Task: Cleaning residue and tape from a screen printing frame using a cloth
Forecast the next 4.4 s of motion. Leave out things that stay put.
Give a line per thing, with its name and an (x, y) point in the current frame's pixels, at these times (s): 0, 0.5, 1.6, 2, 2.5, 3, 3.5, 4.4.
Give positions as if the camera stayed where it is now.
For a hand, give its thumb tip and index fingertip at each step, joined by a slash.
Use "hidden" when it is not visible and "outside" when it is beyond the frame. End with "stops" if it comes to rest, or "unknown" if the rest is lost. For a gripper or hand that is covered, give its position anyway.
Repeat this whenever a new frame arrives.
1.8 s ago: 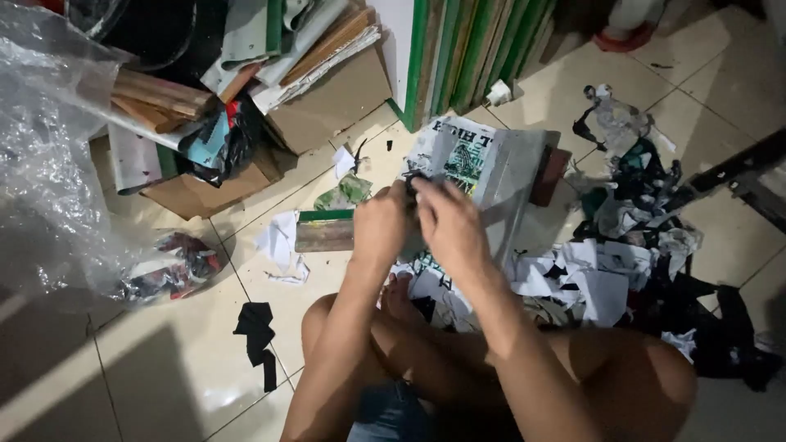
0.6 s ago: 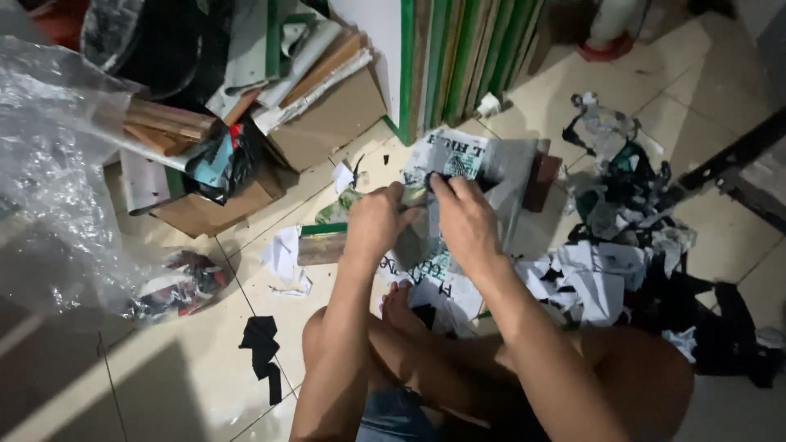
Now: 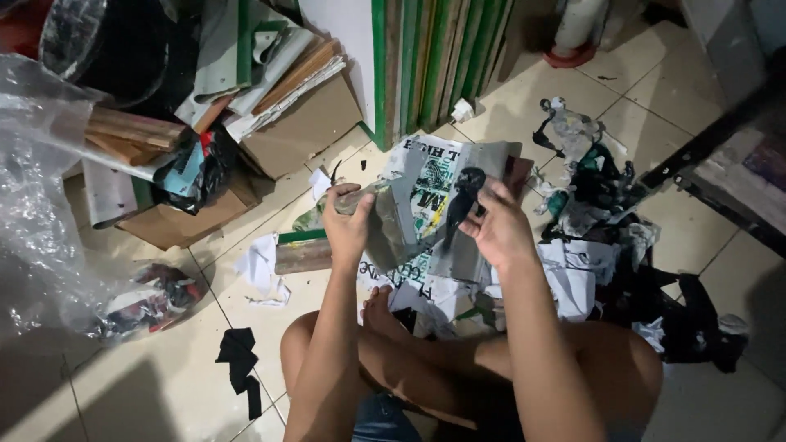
black cleaning rag: (465, 194) (436, 212) (383, 180) (407, 183) (390, 179) (388, 171) (385, 171) (389, 194)
left hand: (371, 192)/(355, 187) (368, 172)/(362, 173) (353, 155)/(357, 171) (367, 153)/(365, 166) (372, 164)/(365, 180) (366, 151)/(362, 174) (362, 153)/(360, 168) (361, 159)/(362, 173)
right hand: (483, 192)/(485, 182) (438, 211)/(451, 194) (391, 183)/(384, 168) (420, 187)/(403, 175) (399, 179)/(397, 175) (389, 171)/(389, 164) (382, 176)/(380, 168) (391, 195)/(387, 197)

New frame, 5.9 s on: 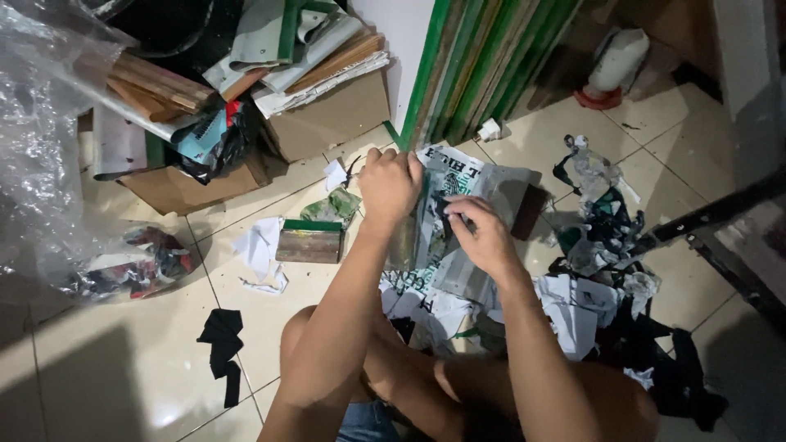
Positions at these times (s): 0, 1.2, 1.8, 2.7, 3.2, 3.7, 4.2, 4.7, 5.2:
black cleaning rag: (445, 211) (435, 182) (430, 188) (425, 180) (430, 178) (422, 220) (456, 200) (454, 183) (435, 208)
left hand: (412, 156)/(407, 166) (408, 161)/(403, 172) (405, 150)/(401, 161) (409, 155)/(403, 166) (408, 150)/(403, 170) (401, 152)/(395, 165) (426, 151)/(419, 159) (426, 157)/(420, 168) (396, 150)/(391, 163)
right hand: (452, 215)/(445, 211) (431, 185)/(431, 177) (430, 192)/(429, 188) (430, 179)/(425, 178) (428, 186)/(425, 178) (417, 228)/(415, 218) (464, 200)/(453, 190) (454, 189)/(448, 179) (440, 202)/(432, 196)

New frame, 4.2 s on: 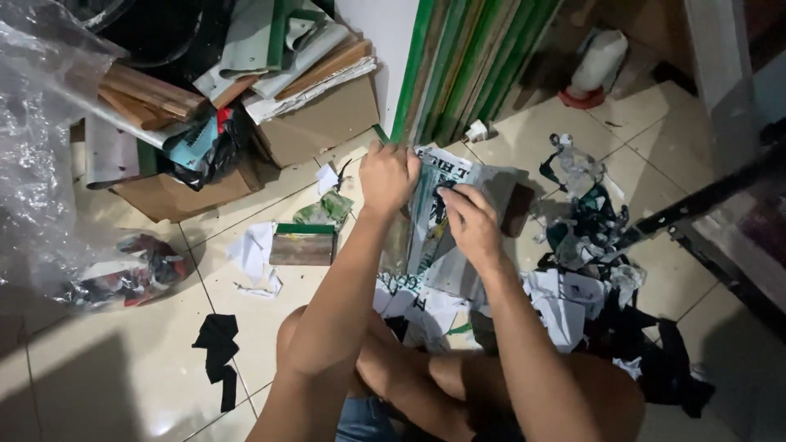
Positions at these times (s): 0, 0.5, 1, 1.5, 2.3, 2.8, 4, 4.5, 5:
wooden squeegee with translucent blade: (400, 231) (400, 232) (389, 230) (391, 230) (395, 230) (396, 223) (393, 226) (391, 228) (380, 218)
black cleaning rag: (442, 196) (440, 181) (423, 206) (431, 195) (424, 172) (415, 203) (427, 182) (415, 184) (411, 182)
left hand: (412, 151)/(406, 159) (412, 157)/(407, 167) (383, 151)/(379, 163) (400, 151)/(395, 162) (397, 151)/(393, 164) (397, 145)/(394, 159) (399, 144)/(392, 153) (389, 154)/(385, 167) (381, 153)/(376, 169)
right hand: (449, 196)/(439, 187) (440, 186)/(434, 177) (427, 200)/(419, 195) (435, 197)/(432, 186) (421, 179)/(419, 167) (418, 212)/(411, 201) (434, 177)/(424, 173) (421, 184)/(414, 182) (414, 182)/(407, 183)

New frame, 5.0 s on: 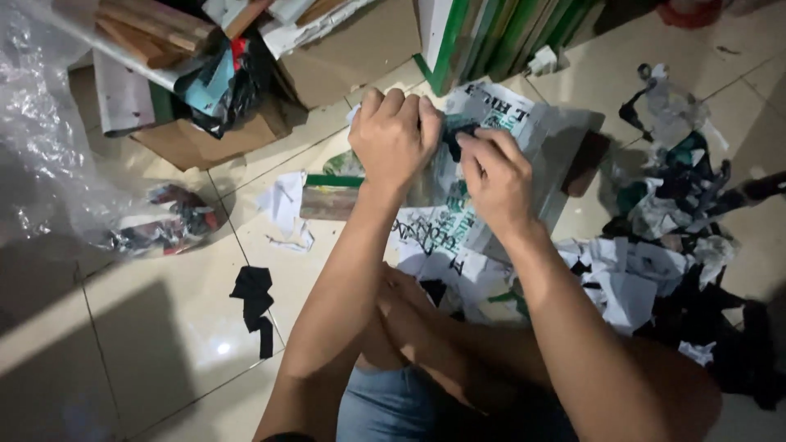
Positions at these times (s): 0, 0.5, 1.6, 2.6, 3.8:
wooden squeegee with translucent blade: (420, 184) (434, 176) (427, 181) (429, 178) (424, 175)
black cleaning rag: (462, 138) (457, 135) (494, 208) (496, 177) (479, 163)
left hand: (424, 99)/(418, 119) (422, 101)/(417, 108) (431, 100)/(420, 107) (419, 92)/(414, 108) (423, 86)/(416, 97)
right hand: (466, 138)/(457, 139) (462, 142)/(454, 137) (513, 211)/(519, 200) (507, 167)/(513, 155) (473, 167)/(482, 147)

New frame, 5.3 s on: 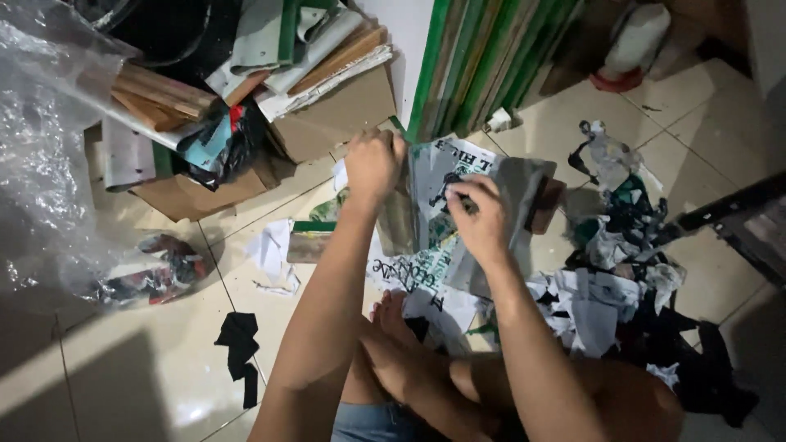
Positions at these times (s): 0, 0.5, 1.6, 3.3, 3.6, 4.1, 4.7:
black cleaning rag: (456, 194) (439, 168) (486, 257) (413, 215) (415, 216) (410, 211) (416, 232)
left hand: (399, 134)/(392, 143) (405, 137)/(402, 150) (398, 135)/(387, 149) (382, 138)/(370, 136) (386, 137)/(383, 143) (389, 129)/(383, 139) (391, 145)/(384, 155)
right hand: (448, 192)/(449, 186) (442, 169)/(441, 162) (484, 256)/(485, 247) (414, 222)/(407, 217) (419, 227)/(408, 220) (409, 220)/(405, 214) (418, 241)/(413, 237)

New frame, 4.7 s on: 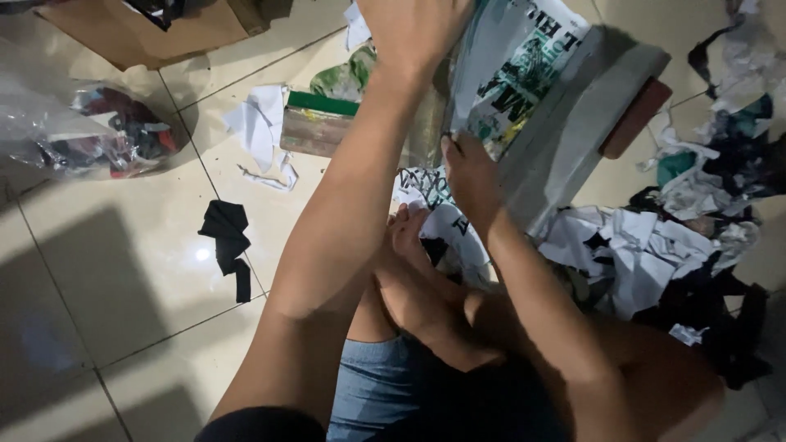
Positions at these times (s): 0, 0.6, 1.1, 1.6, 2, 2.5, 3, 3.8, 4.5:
wooden squeegee with translucent blade: (432, 104) (431, 140) (473, 111) (476, 173) (487, 146) (479, 153) (503, 169) outside outside
black cleaning rag: (450, 136) (474, 219) (532, 235) (529, 231) (523, 233) (512, 233) (650, 224) (729, 223) hidden
left hand: outside/(437, 11) outside/(438, 17) outside (518, 85)/(473, 72) (469, 60)/(445, 50) (447, 70)/(432, 65) (466, 84)/(455, 94) outside outside
right hand: (450, 150)/(445, 143) (489, 228)/(484, 215) (549, 232)/(553, 223) (545, 227)/(548, 221) (538, 232)/(542, 221) (520, 228)/(525, 223) (657, 224)/(674, 221) (720, 221)/(718, 215) (717, 253)/(716, 253)

